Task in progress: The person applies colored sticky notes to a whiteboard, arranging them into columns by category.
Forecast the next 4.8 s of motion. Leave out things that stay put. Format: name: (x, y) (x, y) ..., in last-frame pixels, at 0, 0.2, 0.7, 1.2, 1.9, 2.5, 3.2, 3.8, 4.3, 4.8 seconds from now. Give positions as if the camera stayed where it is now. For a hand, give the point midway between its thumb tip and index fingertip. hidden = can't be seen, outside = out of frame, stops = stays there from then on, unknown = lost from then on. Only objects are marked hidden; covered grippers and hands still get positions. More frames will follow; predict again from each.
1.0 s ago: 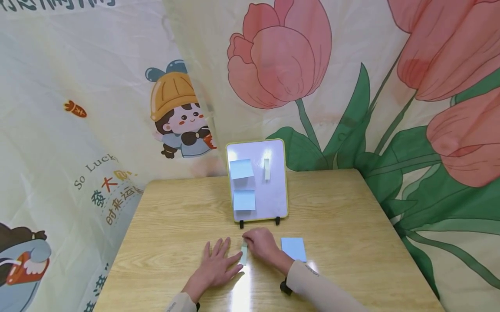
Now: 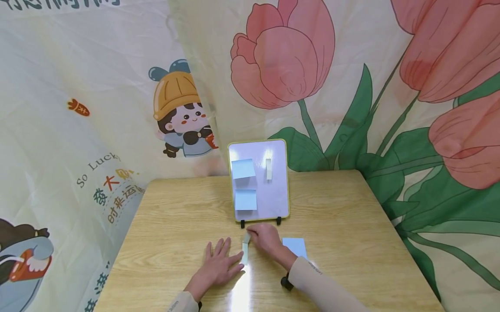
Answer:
narrow pale green sticky note: (247, 238) (246, 238) (250, 236) (273, 222) (278, 196) (271, 188) (268, 198) stops
right hand: (245, 231) (246, 229) (248, 230) (271, 220) (279, 196) (271, 186) (269, 194) (270, 192) (271, 200) (269, 203)

